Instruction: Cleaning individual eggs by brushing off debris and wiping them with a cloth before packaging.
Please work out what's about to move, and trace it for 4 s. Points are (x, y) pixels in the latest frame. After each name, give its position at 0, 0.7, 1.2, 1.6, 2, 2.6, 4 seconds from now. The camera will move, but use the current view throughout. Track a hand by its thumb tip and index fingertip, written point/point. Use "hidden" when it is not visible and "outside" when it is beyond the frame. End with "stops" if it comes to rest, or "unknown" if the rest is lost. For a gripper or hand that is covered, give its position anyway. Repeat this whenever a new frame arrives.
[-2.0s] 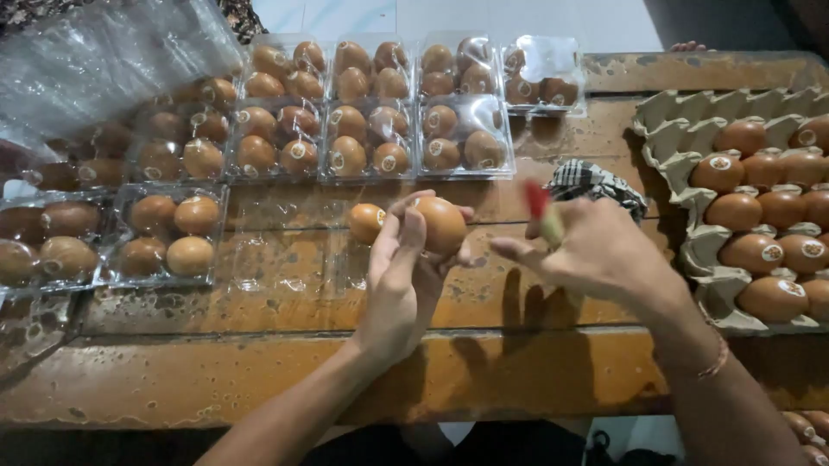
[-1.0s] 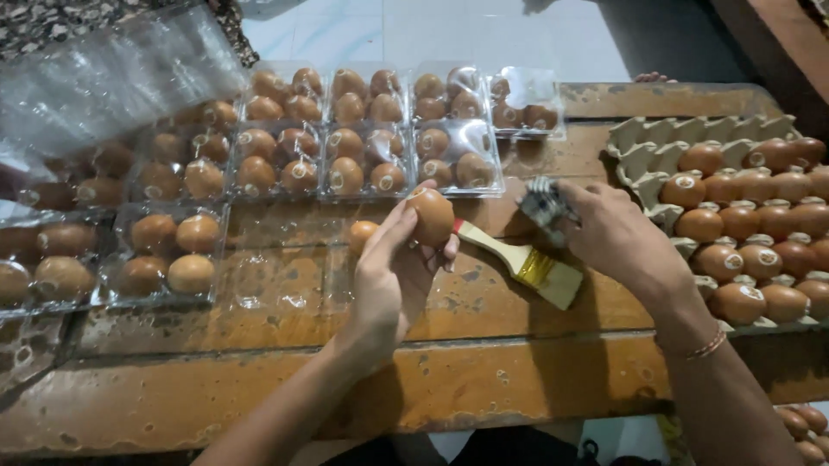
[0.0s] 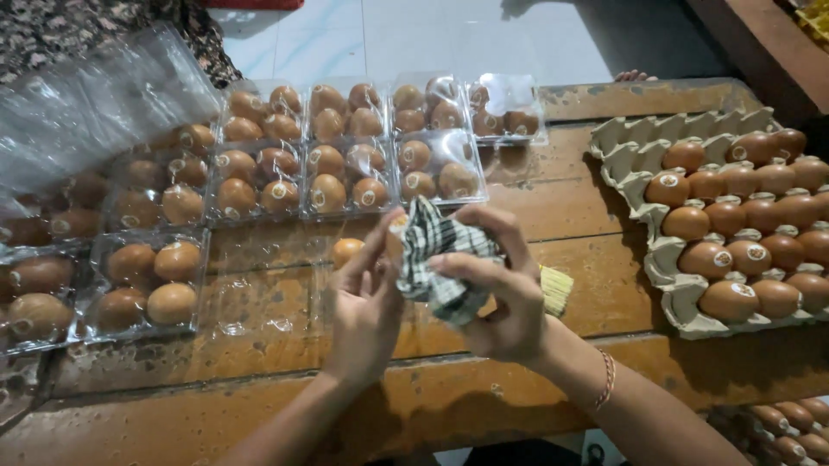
brown egg with sticker: (400, 236) (415, 245) (425, 252) (418, 241) (412, 232) hidden (422, 252)
black and white checked cloth: (443, 261) (431, 262) (464, 232) (454, 253) (445, 251) (443, 264) (474, 269)
left hand: (415, 262)/(406, 213) (403, 259)/(403, 210) (424, 275)/(414, 218) (411, 258)/(420, 219) (400, 251)/(409, 209) (402, 249)/(425, 218) (420, 278)/(422, 227)
right hand: (440, 293)/(439, 264) (431, 289)/(424, 257) (477, 247)/(468, 199) (450, 280)/(453, 227) (449, 279)/(439, 231) (452, 280)/(421, 256) (461, 285)/(482, 249)

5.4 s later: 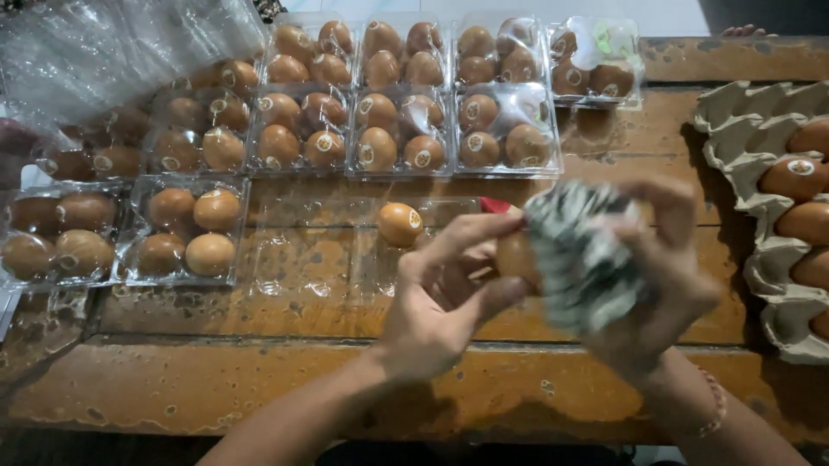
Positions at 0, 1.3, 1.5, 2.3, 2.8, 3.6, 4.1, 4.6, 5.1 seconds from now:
brown egg with sticker: (518, 256) (530, 275) (510, 242) (527, 263) (537, 263) (517, 248) (512, 259) (525, 257) (500, 232)
black and white checked cloth: (583, 254) (590, 254) (572, 274) (591, 257) (590, 239) (580, 241) (579, 261) (591, 250) (563, 256)
left hand: (517, 289)/(522, 226) (543, 310)/(537, 237) (522, 284)/(514, 208) (533, 302)/(522, 227) (543, 296)/(542, 240) (521, 283)/(505, 223) (514, 286)/(520, 216) (527, 296)/(517, 225) (502, 267)/(482, 217)
right hand: (577, 245)/(608, 216) (582, 266)/(592, 214) (549, 294)/(571, 260) (582, 263)/(602, 218) (581, 236)/(590, 199) (587, 255)/(595, 205) (579, 289)/(577, 219) (578, 246)/(581, 204) (562, 280)/(558, 218)

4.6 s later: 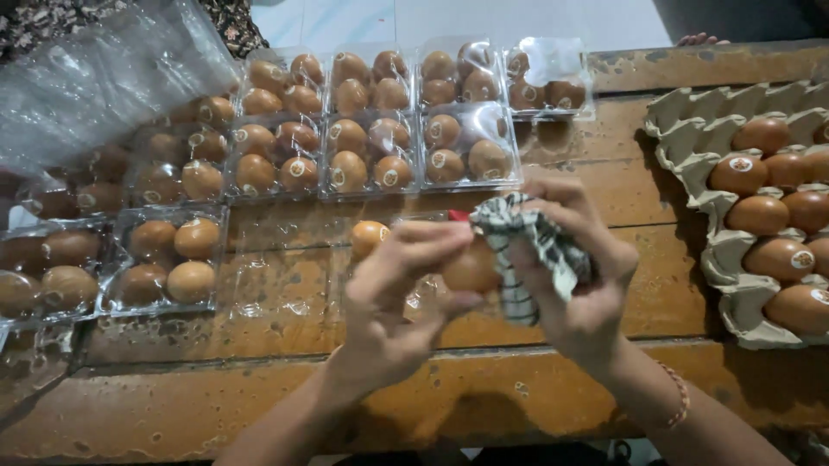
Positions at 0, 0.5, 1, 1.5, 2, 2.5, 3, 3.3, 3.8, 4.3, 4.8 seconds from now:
brown egg with sticker: (471, 264) (451, 243) (459, 264) (469, 253) (428, 221) (467, 258) (452, 242) (469, 259) (440, 234) (455, 246) (473, 246)
black and white checked cloth: (532, 254) (510, 261) (513, 267) (526, 249) (487, 272) (521, 254) (508, 264) (524, 247) (505, 271) (518, 256) (528, 237)
left hand: (477, 300)/(461, 235) (454, 275)/(435, 230) (484, 298)/(455, 246) (464, 279)/(463, 220) (415, 246)/(417, 190) (468, 284)/(472, 216) (440, 262)/(455, 212) (464, 279)/(471, 230) (444, 264)/(430, 205) (462, 280)/(449, 229) (477, 278)/(459, 229)
right hand: (520, 250)/(520, 212) (514, 283)/(501, 226) (511, 317)/(499, 251) (510, 244)/(521, 220) (485, 332)/(473, 255) (505, 249)/(516, 226) (513, 312)/(499, 245) (511, 254)/(520, 221) (486, 283)/(493, 250) (514, 247)/(514, 222) (525, 219)/(529, 194)

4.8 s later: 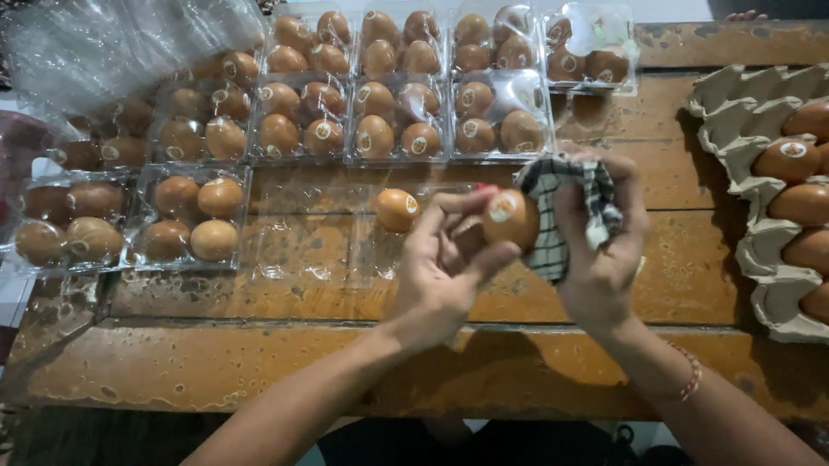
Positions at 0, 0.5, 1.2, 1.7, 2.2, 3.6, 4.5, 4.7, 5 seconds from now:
brown egg with sticker: (509, 220) (487, 210) (500, 222) (481, 204) (520, 238) (470, 187) (515, 238) (477, 206) (515, 234)
black and white checked cloth: (567, 214) (552, 234) (570, 236) (549, 243) (574, 214) (532, 238) (565, 216) (547, 233) (567, 218)
left hand: (513, 253)/(494, 203) (485, 240)/(479, 186) (499, 260)/(489, 209) (481, 243)/(460, 189) (521, 274)/(512, 222) (470, 218)/(458, 156) (523, 272)/(511, 221) (490, 238)/(469, 183) (522, 270)/(507, 210)
right hand: (567, 194)/(573, 169) (541, 224)/(557, 200) (550, 221)/(565, 195) (535, 232)/(544, 207) (564, 207)/(572, 179) (502, 234)/(517, 202) (550, 201)/(555, 182) (519, 233)/(533, 197) (570, 205)/(566, 183)

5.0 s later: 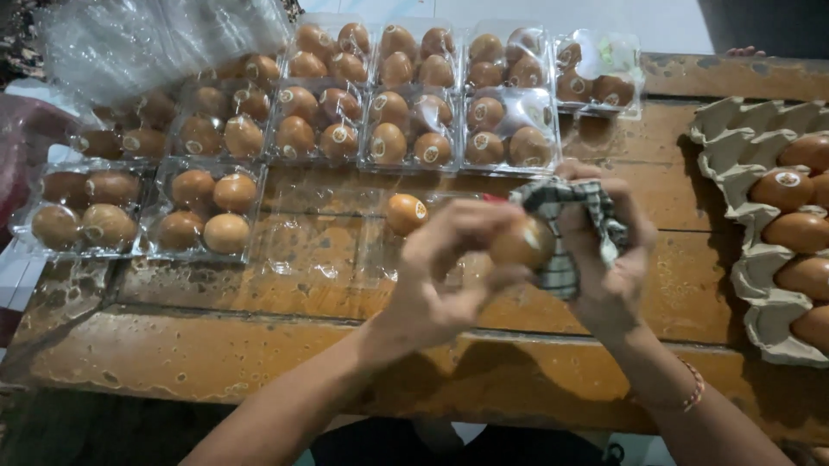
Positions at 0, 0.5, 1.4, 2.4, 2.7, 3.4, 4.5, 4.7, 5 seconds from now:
brown egg with sticker: (521, 243) (506, 220) (524, 254) (505, 215) (502, 226) (529, 253) (520, 248) (499, 217) (501, 216)
black and white checked cloth: (570, 230) (560, 233) (576, 235) (554, 231) (560, 241) (574, 234) (573, 249) (564, 258) (556, 243)
left hand: (526, 277)/(514, 220) (503, 251)/(495, 191) (531, 294)/(525, 231) (503, 251)/(496, 183) (517, 265)/(492, 193) (532, 290)/(509, 226) (526, 281)/(509, 223) (499, 256)/(483, 200) (496, 258)/(470, 209)
right hand: (573, 219)/(570, 198) (542, 220)/(551, 192) (559, 228)/(574, 211) (528, 225)/(530, 198) (568, 229)/(542, 191) (569, 220)/(564, 199) (566, 257)/(566, 205) (544, 286)/(554, 239) (546, 242)/(569, 232)

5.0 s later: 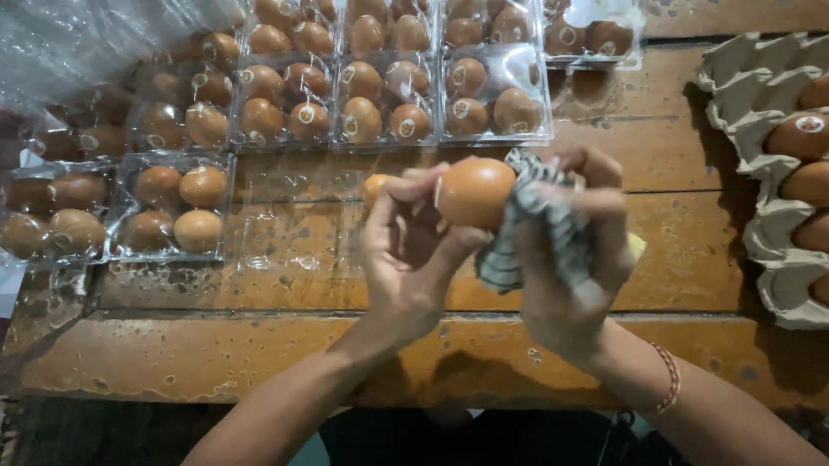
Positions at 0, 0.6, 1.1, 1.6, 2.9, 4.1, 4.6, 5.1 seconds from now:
brown egg with sticker: (475, 193) (488, 207) (421, 190) (394, 236) (388, 242) stops
black and white checked cloth: (538, 220) (556, 214) (523, 204) (480, 247) (599, 150) (602, 161) stops
brown egg with sticker: (816, 93) (816, 93) (816, 93) (816, 93) (816, 93) outside outside outside
left hand: (471, 240)/(442, 186) (493, 252)/(461, 186) (409, 222)/(404, 164) (400, 267)/(386, 219) (389, 260)/(384, 220) (399, 295)/(379, 208) (393, 290)/(362, 210) (453, 266)/(415, 188)
right hand: (527, 220)/(552, 207) (541, 195)/(554, 196) (520, 177)/(517, 181) (493, 267)/(462, 226) (608, 159)/(585, 105) (792, 99)/outside unknown

